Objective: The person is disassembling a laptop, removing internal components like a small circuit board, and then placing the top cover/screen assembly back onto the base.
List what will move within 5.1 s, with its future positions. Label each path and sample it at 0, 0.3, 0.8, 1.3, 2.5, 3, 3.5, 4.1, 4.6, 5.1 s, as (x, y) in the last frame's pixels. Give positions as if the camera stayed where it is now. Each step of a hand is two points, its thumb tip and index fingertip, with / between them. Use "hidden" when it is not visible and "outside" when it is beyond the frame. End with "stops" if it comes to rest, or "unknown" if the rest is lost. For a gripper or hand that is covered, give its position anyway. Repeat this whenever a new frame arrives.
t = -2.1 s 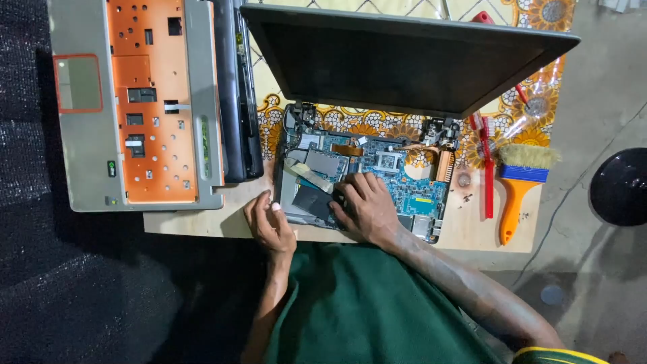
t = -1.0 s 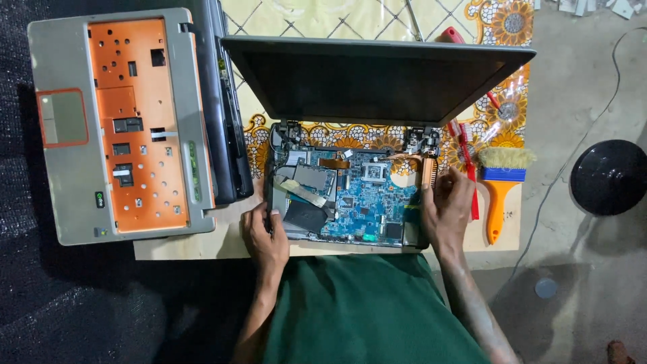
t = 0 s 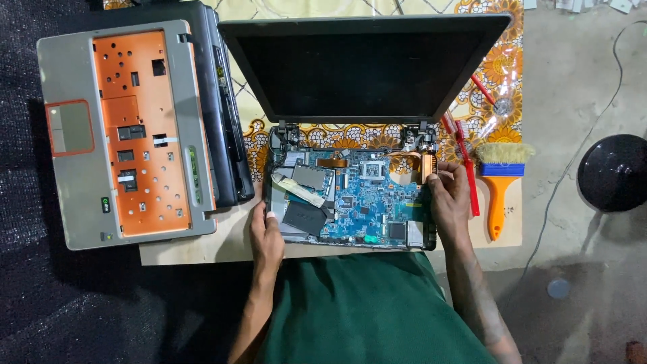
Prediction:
left hand: (270, 217)/(266, 202) (269, 217)/(265, 203) (270, 217)/(267, 202) (271, 217)/(266, 203) (278, 220)/(268, 205) (271, 218)/(266, 204) (281, 205)/(272, 200) (299, 191)/(261, 189) stops
right hand: (431, 175)/(438, 162) (431, 175)/(435, 158) (431, 177)/(438, 157) (430, 176)/(437, 152) (420, 168)/(439, 148) (419, 172)/(438, 153) (426, 173)/(438, 154) (444, 186)/(447, 167) (432, 225)/(437, 214) (401, 240)/(409, 236)

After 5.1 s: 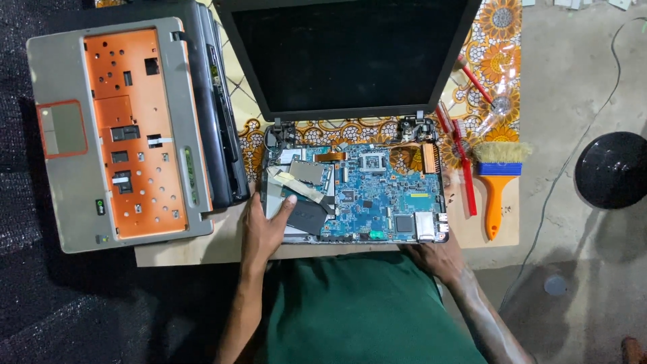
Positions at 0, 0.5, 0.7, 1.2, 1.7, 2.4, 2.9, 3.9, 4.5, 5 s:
left hand: (296, 192)/(263, 190) (294, 194)/(263, 190) (295, 196)/(264, 193) (291, 204)/(265, 199) (288, 221)/(267, 205) (285, 230)/(268, 209) (271, 229)/(269, 210) (274, 209)/(266, 194) (305, 235)/(286, 203) (283, 225)/(284, 213)
right hand: (399, 240)/(408, 236) (422, 228)/(421, 200) (427, 217)/(426, 188) (442, 208)/(439, 192) (434, 215)/(440, 193) (429, 218)/(439, 196) (430, 219)/(437, 201) stops

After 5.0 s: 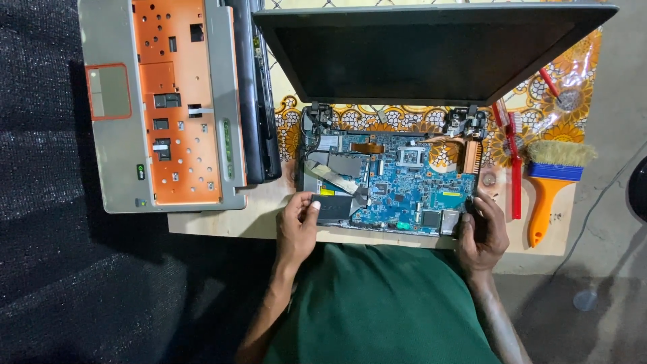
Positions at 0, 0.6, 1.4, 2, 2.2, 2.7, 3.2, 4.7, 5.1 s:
black plastic sheet: (332, 208) (331, 204) hidden hidden hidden hidden hidden (316, 204) (316, 204)
cable wrapped in beige tape: (335, 178) (335, 178) hidden hidden (322, 173) stops
left hand: (314, 206)/(316, 195) (324, 211)/(309, 189) (350, 180)/(352, 152) (357, 199)/(362, 189) (367, 207)/(365, 203) (365, 201)/(365, 202) (364, 200)/(363, 202) stops

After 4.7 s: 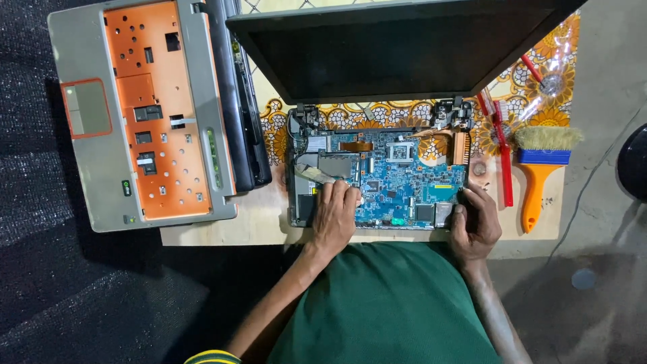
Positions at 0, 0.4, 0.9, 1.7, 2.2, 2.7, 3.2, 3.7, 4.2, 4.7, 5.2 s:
cable wrapped in beige tape: (316, 175) (316, 173) (322, 174) (315, 172) (316, 172) (317, 174) (318, 176) (324, 176) (323, 174) (288, 168) (265, 169)
left hand: (355, 198)/(355, 202) (353, 197)/(356, 203) (343, 202)/(357, 202) (356, 194)/(359, 188) (357, 191)/(358, 188) (351, 193)/(361, 185) (373, 195)/(365, 185) (361, 189)/(364, 193) (356, 183)/(360, 191) (330, 183)/(329, 182) (299, 193)/(302, 192)

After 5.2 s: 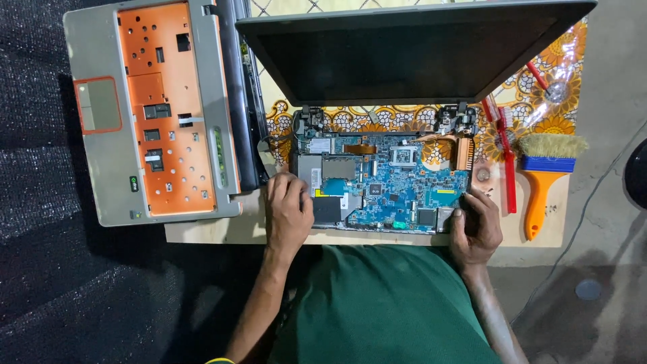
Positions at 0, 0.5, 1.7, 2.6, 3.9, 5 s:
small blue circuit board with metal shield: (339, 172) (339, 172) (339, 172) (340, 169) (346, 195) (385, 222)
cable wrapped in beige tape: (269, 167) (275, 182) stops
left hand: (302, 192)/(305, 192) (278, 209)/(296, 199) (294, 161)/(291, 132) (335, 177)/(332, 156) (341, 209)/(333, 182) (375, 234)/(377, 192)
right hand: (461, 209)/(467, 196) (459, 210)/(466, 196) (457, 209)/(465, 196) (458, 208)/(466, 195) (459, 208)/(465, 193) (393, 238)/(396, 200)

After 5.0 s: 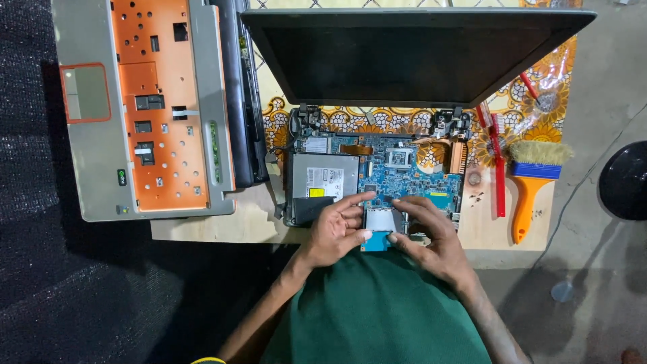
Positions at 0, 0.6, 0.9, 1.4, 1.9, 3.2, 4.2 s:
small blue circuit board with metal shield: (381, 224) (386, 234) (387, 239) (378, 240) (375, 228) (346, 209) (375, 216)
left hand: (372, 236)/(374, 194) (388, 245)/(385, 205) (390, 254)/(388, 213) (381, 251)/(381, 216) (362, 227)/(361, 202) (344, 196)/(335, 181) (343, 228)/(337, 211)
right hand: (389, 240)/(393, 202) (390, 244)/(380, 204) (389, 242)/(377, 205) (382, 242)/(378, 206) (393, 239)/(396, 205) (376, 260)/(366, 225) (403, 225)/(396, 219)

